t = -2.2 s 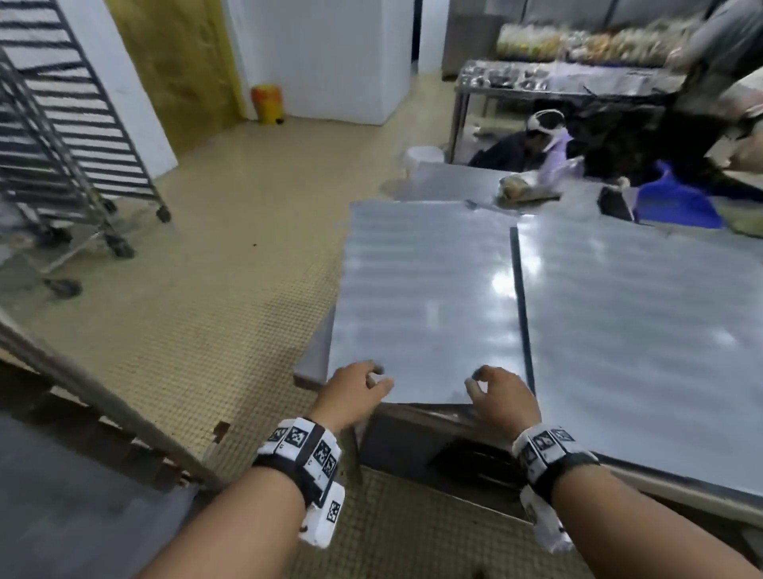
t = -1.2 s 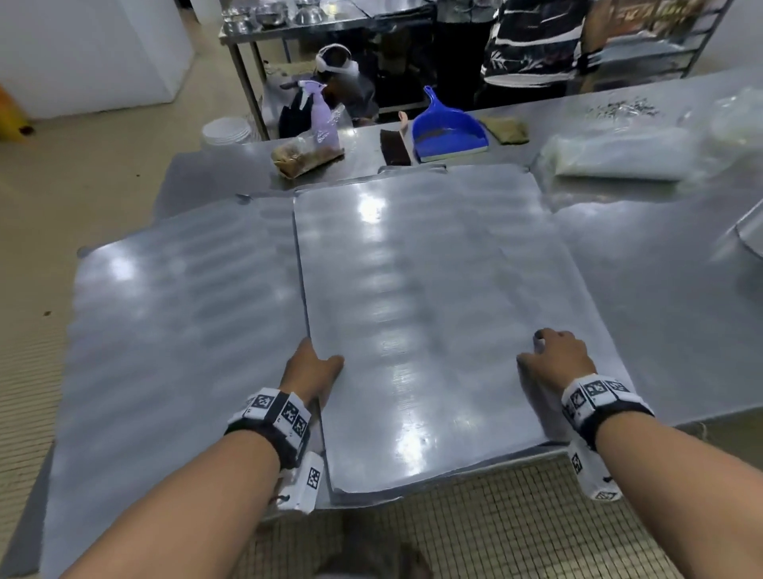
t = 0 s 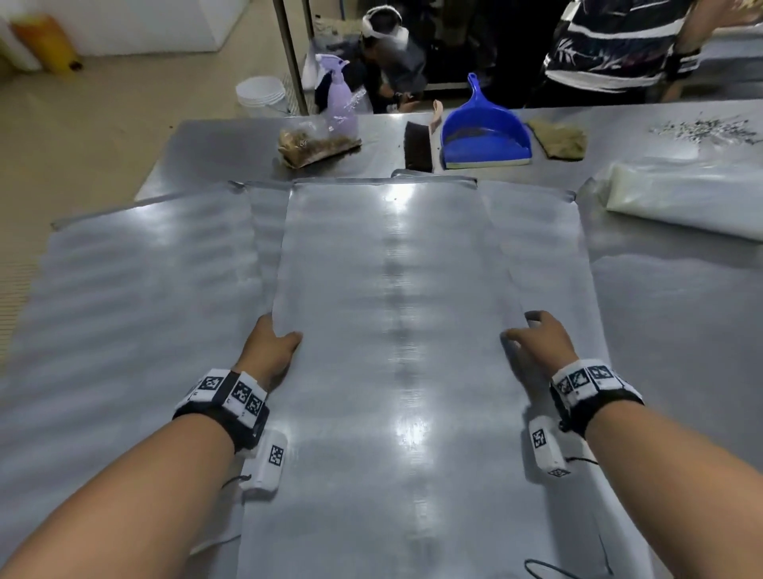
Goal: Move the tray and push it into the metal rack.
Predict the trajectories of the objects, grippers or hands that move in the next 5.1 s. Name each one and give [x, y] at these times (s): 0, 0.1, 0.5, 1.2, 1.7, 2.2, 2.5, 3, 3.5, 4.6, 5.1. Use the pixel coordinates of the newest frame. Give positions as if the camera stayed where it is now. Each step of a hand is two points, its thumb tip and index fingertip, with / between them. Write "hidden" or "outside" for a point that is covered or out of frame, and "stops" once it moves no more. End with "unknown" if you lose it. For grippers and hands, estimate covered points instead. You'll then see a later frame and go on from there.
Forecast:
stack of flat metal baking trays: [397, 352] [407, 351] [482, 323] [496, 326] [548, 341] [564, 357] [571, 370] [620, 410] [691, 500] [655, 487] outside
left hand: [299, 331]/[289, 318] [309, 329]/[297, 316] [376, 296]/[361, 281] [386, 303]/[379, 299] [438, 327]/[428, 322] [444, 372]/[428, 378] [471, 426]/[440, 389] outside outside outside/[459, 573] outside
right hand: [505, 338]/[525, 321] [519, 338]/[537, 318] [590, 337]/[612, 321] [598, 337]/[608, 327] [659, 339]/[671, 324] [701, 419]/[705, 407] [693, 474]/[697, 442] outside outside outside outside

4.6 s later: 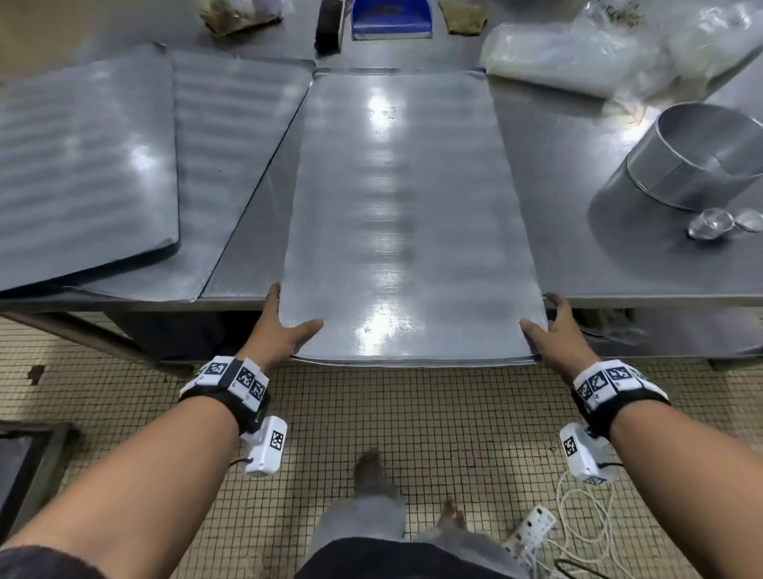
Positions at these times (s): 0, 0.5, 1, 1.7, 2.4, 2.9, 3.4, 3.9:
stack of flat metal baking trays: [408, 201] [433, 263] [433, 266] [439, 277] [467, 317] [282, 204] outside outside
left hand: [324, 321]/[290, 283] [344, 405]/[309, 350] [322, 340]/[319, 327] [330, 341]/[316, 328] [324, 373]/[318, 368] [72, 345]/[70, 331] outside unknown
right hand: [521, 321]/[544, 294] [558, 398]/[559, 348] [556, 323]/[557, 325] [567, 322]/[565, 332] [620, 346]/[615, 353] [499, 203]/[502, 193] outside/[5, 142] outside

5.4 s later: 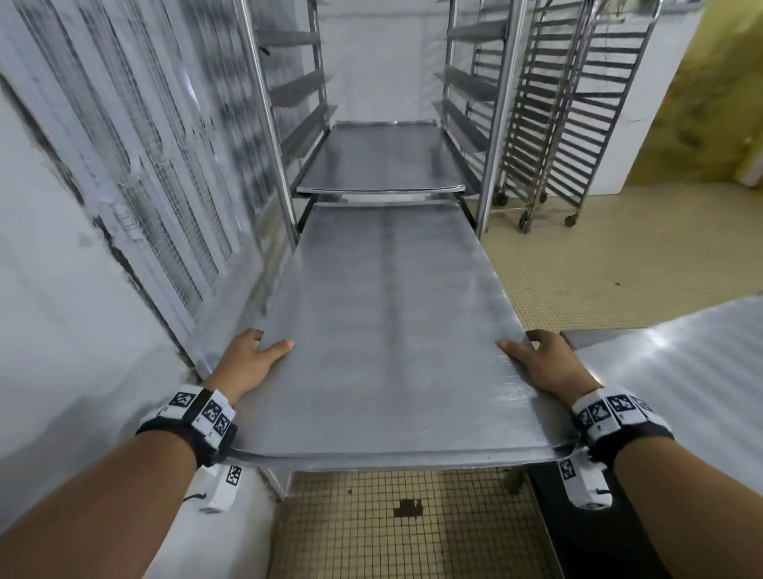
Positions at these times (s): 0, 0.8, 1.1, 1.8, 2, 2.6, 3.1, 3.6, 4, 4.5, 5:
stack of flat metal baking trays: [393, 313] [397, 259] [392, 241] [387, 228] [387, 225] [388, 219] [388, 213] [384, 212] [386, 212] [390, 254] [390, 254]
tall wheeled steel tray rack: [381, 173] [381, 173] [381, 173] [381, 173] [381, 173] [381, 173] [381, 173] [381, 173] [381, 173] [381, 173] [383, 134]
left hand: [293, 341]/[271, 339] [322, 279]/[314, 277] [326, 252]/[312, 260] [323, 242]/[303, 234] [341, 253]/[328, 236] [371, 288]/[367, 262] [367, 255]/[362, 249] [366, 232]/[360, 237] [364, 243]/[357, 225] [290, 174]/[265, 168] [265, 39]/[233, 35]
right hand: [497, 338]/[515, 344] [473, 268]/[484, 275] [461, 247]/[475, 257] [453, 237]/[468, 239] [434, 238]/[446, 230] [406, 285]/[407, 258] [406, 252]/[405, 246] [403, 234]/[402, 231] [405, 232]/[406, 225] [492, 156]/[502, 165] [509, 29]/[518, 45]

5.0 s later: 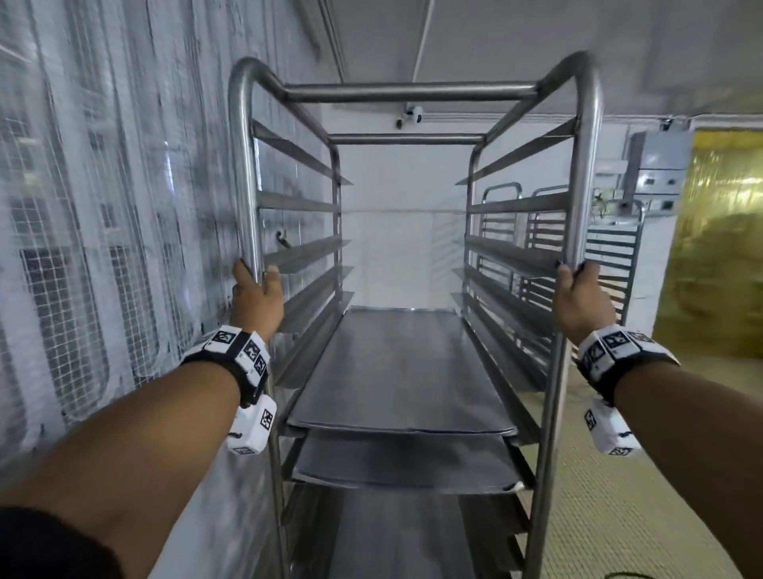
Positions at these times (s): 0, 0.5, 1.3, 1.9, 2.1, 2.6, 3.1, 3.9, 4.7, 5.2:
tall wheeled steel tray rack: [405, 358] [405, 350] [415, 335] [404, 318] [400, 312] [390, 301] [385, 290] [378, 279] [372, 275] [371, 271]
left hand: [270, 266]/[236, 258] [261, 269]/[246, 270] [292, 262]/[277, 272] [300, 256]/[287, 264] [303, 254]/[290, 259] [301, 248]/[291, 254] [310, 244]/[301, 250] [317, 240]/[309, 245] stops
right hand: [567, 268]/[576, 281] [565, 276]/[575, 291] [559, 266]/[566, 279] [516, 256]/[526, 268] [504, 253]/[519, 261] [480, 252]/[488, 261] [462, 247]/[469, 255] [446, 243]/[453, 250] [430, 240]/[437, 246] [425, 239]/[431, 245]

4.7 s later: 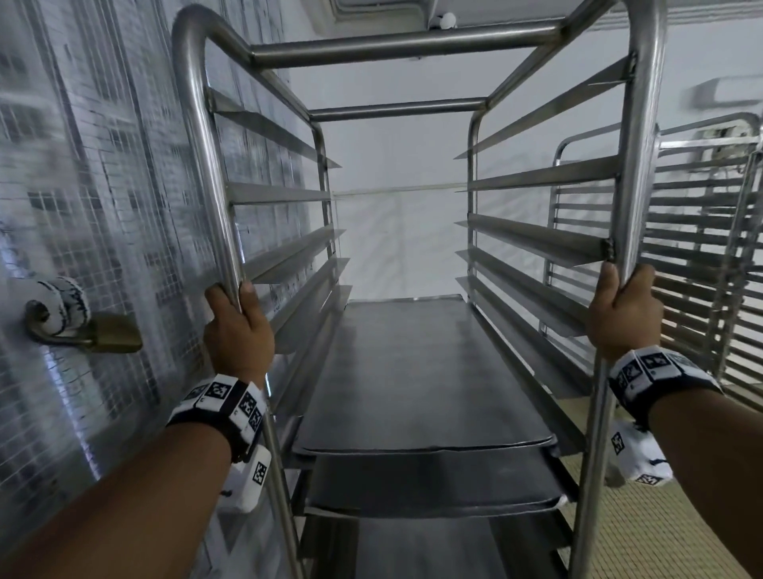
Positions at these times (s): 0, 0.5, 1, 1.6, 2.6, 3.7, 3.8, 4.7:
tall wheeled steel tray rack: [417, 355] [408, 322] [413, 297] [400, 279] [403, 262] [413, 251] [413, 250] [408, 243]
left hand: [241, 285]/[229, 294] [269, 266]/[254, 275] [295, 254]/[280, 262] [307, 244]/[297, 251] [329, 233]/[320, 239] [349, 228]/[340, 233] stops
right hand: [613, 265]/[625, 282] [557, 252]/[569, 266] [531, 241]/[541, 252] [498, 235]/[508, 244] [477, 226]/[487, 234] [475, 221]/[481, 228] [474, 221]/[480, 228] [469, 220]/[475, 227]

